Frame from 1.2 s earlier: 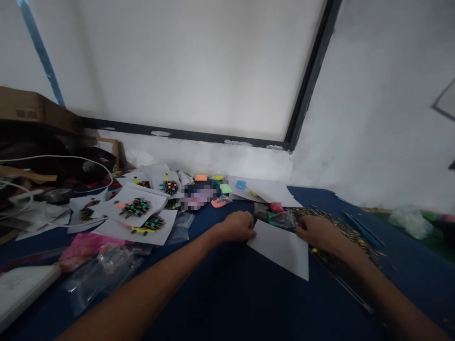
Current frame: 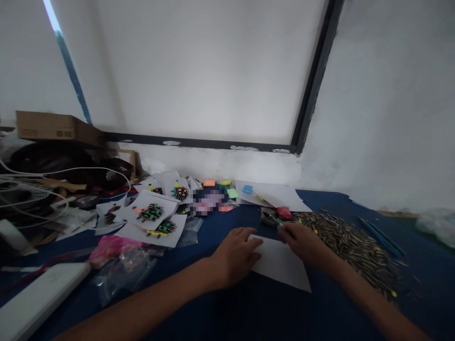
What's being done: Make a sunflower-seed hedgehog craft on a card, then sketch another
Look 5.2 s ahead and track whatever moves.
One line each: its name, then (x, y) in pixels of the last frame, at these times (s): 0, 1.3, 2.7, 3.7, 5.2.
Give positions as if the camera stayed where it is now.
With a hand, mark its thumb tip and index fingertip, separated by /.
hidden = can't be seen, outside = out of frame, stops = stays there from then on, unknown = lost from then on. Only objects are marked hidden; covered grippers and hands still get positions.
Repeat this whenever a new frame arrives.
white paper card: (280, 262) (261, 250) (264, 256) (263, 254) (260, 251)
black pen: (275, 221) (277, 219) (280, 227) (277, 245) (268, 231)
left hand: (260, 256)/(263, 244) (243, 234)/(245, 231) unknown
right hand: (279, 229)/(282, 241) (275, 229)/(283, 242) (276, 233)/(269, 230) (276, 220)/(269, 238) (252, 231)/(253, 245)

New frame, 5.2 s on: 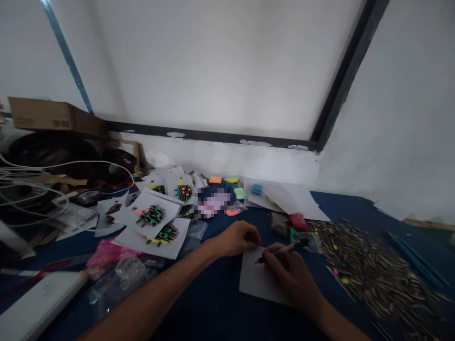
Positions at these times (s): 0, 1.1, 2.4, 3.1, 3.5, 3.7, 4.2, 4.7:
left hand: (254, 248)/(260, 247) (252, 247)/(260, 247) (247, 248)/(254, 249) (248, 269)/(256, 254) (245, 270)/(257, 255) stops

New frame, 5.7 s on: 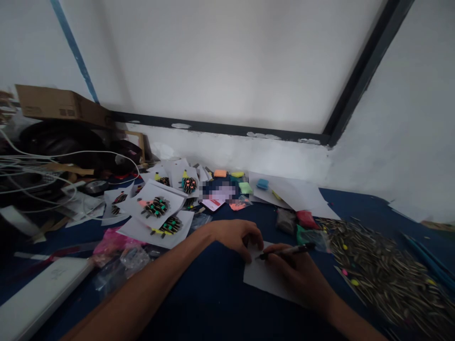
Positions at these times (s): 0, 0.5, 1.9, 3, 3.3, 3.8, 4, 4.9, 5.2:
black pen: (287, 251) (286, 251) (289, 250) (295, 249) stops
right hand: (268, 253)/(263, 254) (268, 254)/(263, 254) (271, 252)/(266, 257) (278, 249)/(276, 261) (279, 249)/(277, 259) (278, 250)/(276, 256) (279, 250)/(275, 257) (280, 249)/(278, 259) (281, 249)/(280, 261)

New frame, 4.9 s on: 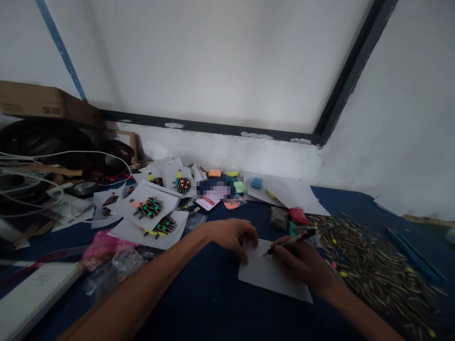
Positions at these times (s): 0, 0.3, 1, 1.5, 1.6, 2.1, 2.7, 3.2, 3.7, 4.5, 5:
right hand: (274, 245)/(272, 255) (274, 245)/(273, 257) (273, 246)/(271, 256) (274, 244)/(277, 261) (275, 244)/(279, 262) (277, 242)/(282, 261) (276, 242)/(283, 261) (277, 242)/(281, 257) (276, 242)/(281, 261) (275, 244)/(274, 255) (276, 242)/(280, 258)

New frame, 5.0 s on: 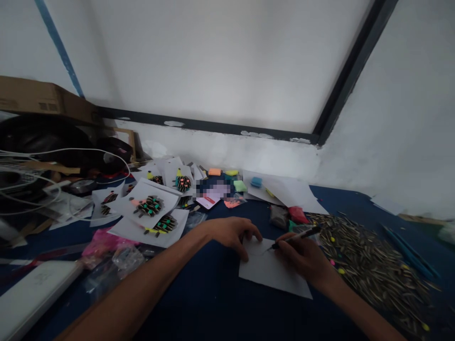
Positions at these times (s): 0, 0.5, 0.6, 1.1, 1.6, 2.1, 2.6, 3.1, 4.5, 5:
black pen: (294, 239) (296, 239) (296, 239) (297, 238) (300, 239) (300, 240) (306, 242) (309, 245) (319, 255) (320, 258)
right hand: (276, 239)/(280, 256) (277, 239)/(278, 252) (278, 239)/(278, 251) (278, 239)/(280, 252) (280, 240)/(282, 254) (281, 240)/(282, 255) (286, 241)/(286, 252) (289, 242)/(296, 266) (300, 254)/(307, 282) (301, 256)/(305, 274)

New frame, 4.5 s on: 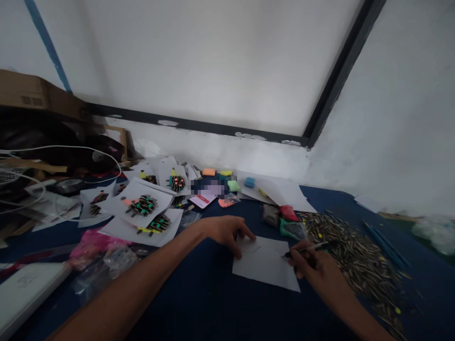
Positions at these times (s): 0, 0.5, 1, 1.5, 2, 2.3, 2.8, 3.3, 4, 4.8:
black pen: (307, 249) (308, 252) (309, 251) (309, 251) (282, 258) (275, 253) (273, 250) (274, 246) (280, 246) (292, 246)
right hand: (289, 248)/(296, 274) (290, 251)/(294, 268) (290, 253)/(295, 269) (289, 253)/(294, 269) (260, 257)/(257, 254) (256, 253)/(251, 250) (255, 250)/(250, 248) (257, 247)/(253, 250) (264, 251)/(263, 259) (278, 255)/(279, 264)

